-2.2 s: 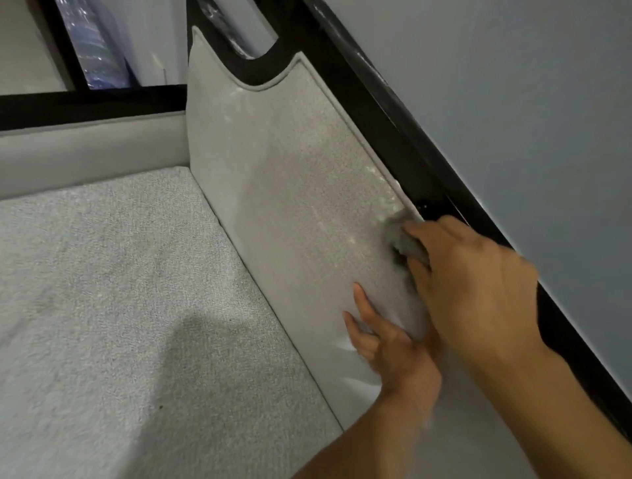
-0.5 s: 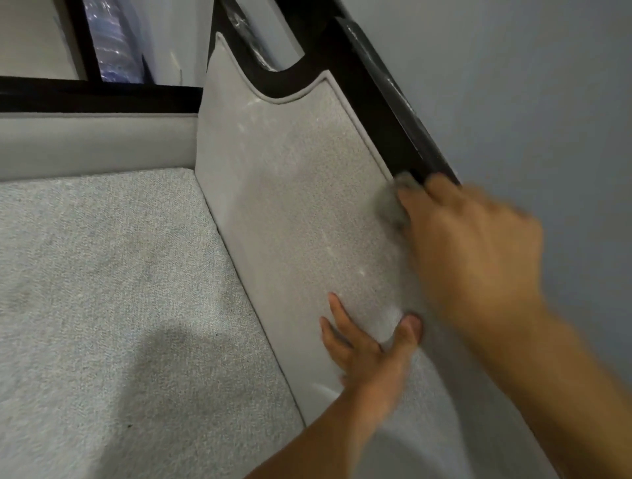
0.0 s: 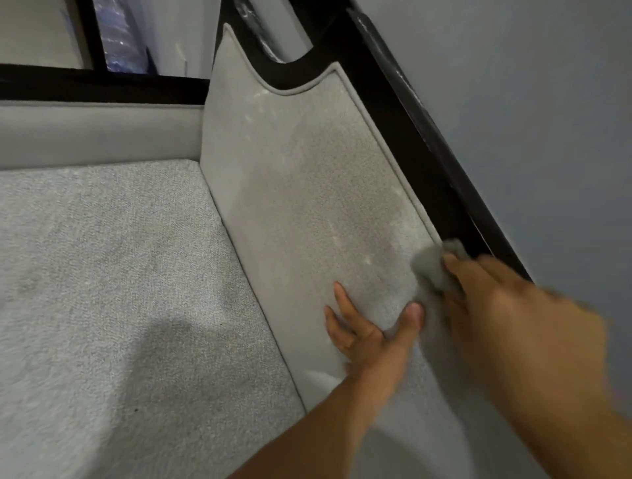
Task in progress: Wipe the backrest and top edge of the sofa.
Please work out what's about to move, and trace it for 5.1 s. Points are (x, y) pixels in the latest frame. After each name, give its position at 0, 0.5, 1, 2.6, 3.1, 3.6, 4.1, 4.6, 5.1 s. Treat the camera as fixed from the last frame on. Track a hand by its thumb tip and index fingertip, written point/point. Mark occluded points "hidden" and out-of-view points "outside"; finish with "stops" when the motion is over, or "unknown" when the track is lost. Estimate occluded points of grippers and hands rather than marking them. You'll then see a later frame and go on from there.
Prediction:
small gray cleaning cloth: (438, 267) (415, 225) (349, 257) (522, 306) (466, 180) (519, 434) (404, 293) (353, 237) (327, 235)
left hand: (437, 310)/(341, 277) (440, 307)/(344, 278) (385, 330)/(330, 302) (432, 310)/(336, 280) (435, 300)/(341, 277) (413, 311)/(342, 276) (408, 117)/(353, 67) (407, 131)/(353, 73) (405, 129)/(352, 78)
right hand: (454, 305)/(460, 277) (433, 251)/(435, 235) (375, 290)/(367, 280) (506, 302)/(487, 299) (450, 170)/(450, 166) (482, 452)/(551, 419) (389, 339)/(447, 290) (321, 268)/(372, 247) (329, 241)/(358, 259)

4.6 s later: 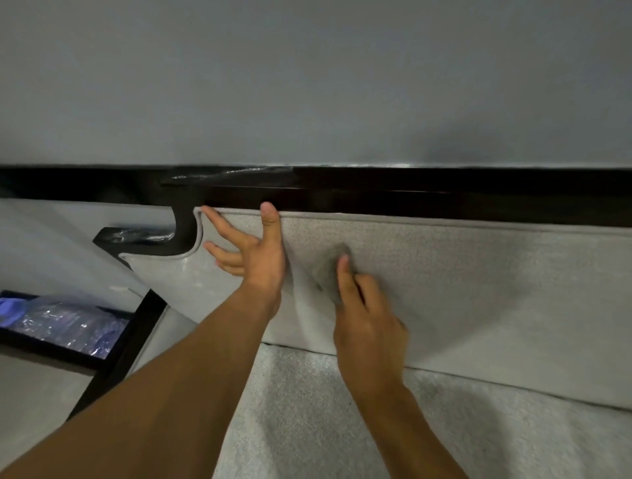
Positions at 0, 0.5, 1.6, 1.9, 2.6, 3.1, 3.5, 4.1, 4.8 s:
small gray cleaning cloth: (333, 272) (319, 294) (302, 249) (287, 183) (287, 170) (185, 182) (197, 177) (232, 221) (184, 258)
left hand: (272, 197)/(208, 204) (270, 198)/(211, 203) (272, 202)/(205, 203) (254, 218)/(192, 204) (209, 172)/(151, 183) (202, 224)/(175, 225) (214, 223)/(202, 233) (203, 274)/(195, 272) (157, 262)/(190, 279)
right hand: (343, 311)/(350, 263) (324, 296)/(352, 280) (299, 248)/(297, 250) (284, 167)/(295, 163) (285, 163)/(295, 170) (180, 170)/(185, 167) (190, 170)/(192, 167) (223, 235)/(232, 216) (207, 281)/(195, 262)

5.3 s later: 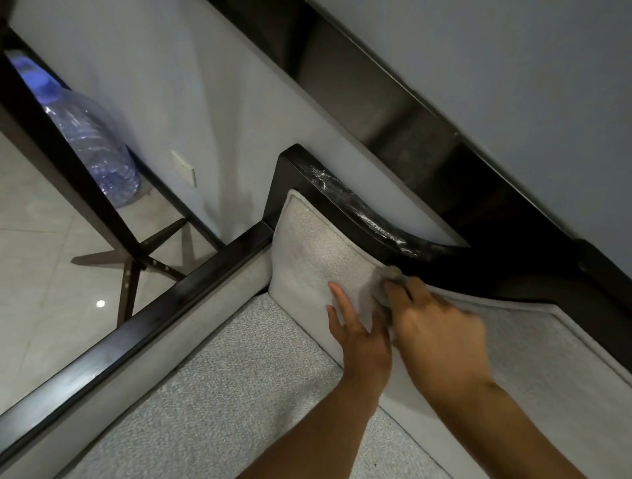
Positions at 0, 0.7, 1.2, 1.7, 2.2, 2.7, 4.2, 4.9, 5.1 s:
small gray cleaning cloth: (387, 286) (396, 303) (331, 250) (298, 221) (315, 231) (370, 275) (337, 212) (312, 188) (313, 191)
left hand: (390, 291)/(343, 279) (337, 277)/(295, 262) (293, 247)/(284, 234) (279, 232)/(285, 224) (283, 233)/(278, 214) (299, 226)/(279, 219) (344, 234)/(290, 214) stops
right hand: (401, 320)/(402, 301) (424, 354)/(409, 312) (333, 305)/(336, 255) (309, 257)/(308, 221) (328, 264)/(325, 226) (368, 355)/(374, 282) (334, 198)/(342, 211) (311, 176)/(320, 175) (308, 177)/(319, 175)

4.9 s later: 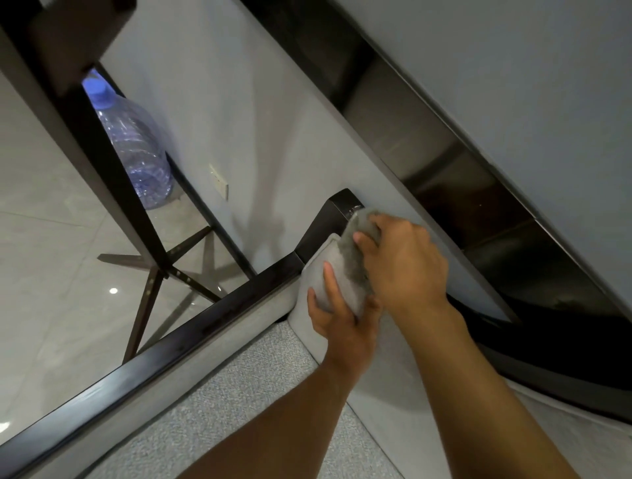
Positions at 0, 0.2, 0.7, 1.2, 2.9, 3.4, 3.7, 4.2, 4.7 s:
small gray cleaning cloth: (359, 239) (360, 242) (385, 262) (347, 222) outside outside outside outside outside
right hand: (361, 228)/(368, 226) (358, 228)/(368, 225) (379, 258)/(382, 244) (347, 219)/(350, 211) outside outside outside outside outside

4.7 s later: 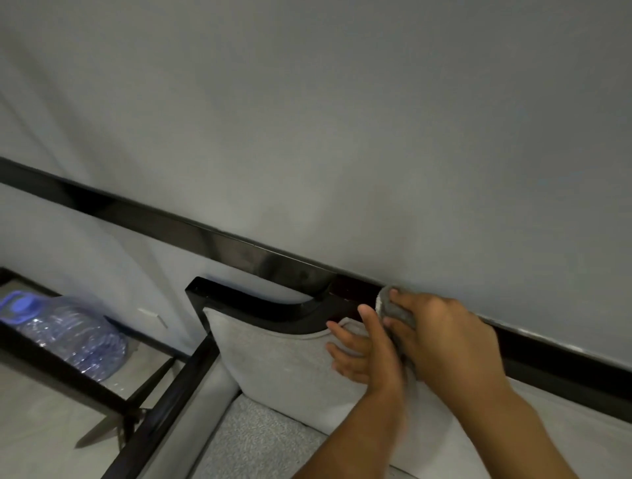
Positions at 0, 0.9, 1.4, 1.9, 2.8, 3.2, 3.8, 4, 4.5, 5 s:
small gray cleaning cloth: (393, 312) (279, 317) (350, 329) (456, 347) (413, 347) outside outside outside outside outside
left hand: (361, 303)/(333, 315) (288, 336)/(265, 325) (295, 346)/(278, 334) (292, 349)/(291, 343) (341, 323)/(308, 319) (492, 345)/(404, 339) (525, 344)/(428, 346) (527, 349)/(425, 346) outside/(573, 427) outside
right hand: (383, 310)/(385, 289) (281, 326)/(286, 308) unknown

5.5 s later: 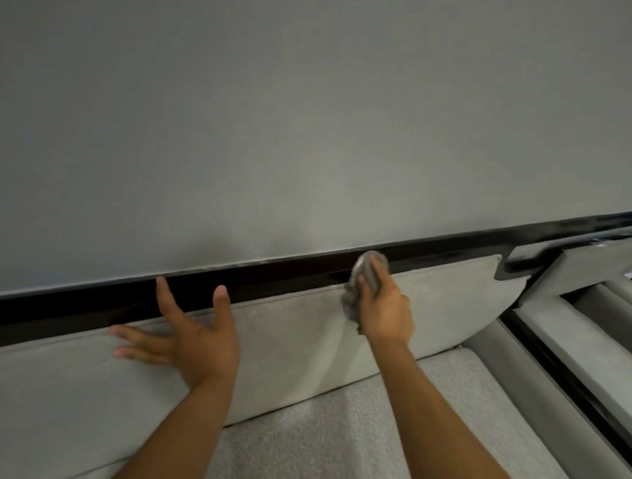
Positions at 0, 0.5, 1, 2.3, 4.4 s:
small gray cleaning cloth: (363, 281) (323, 308) (338, 305) (471, 302) (416, 352)
left hand: (227, 286)/(165, 277) (235, 314)/(190, 299) (296, 319)/(246, 304) (469, 291)/(481, 268) (476, 296)/(486, 275)
right hand: (360, 272)/(369, 254) (328, 299)/(323, 306) (332, 318)/(341, 284) (474, 299)/(481, 297) (423, 346)/(420, 346)

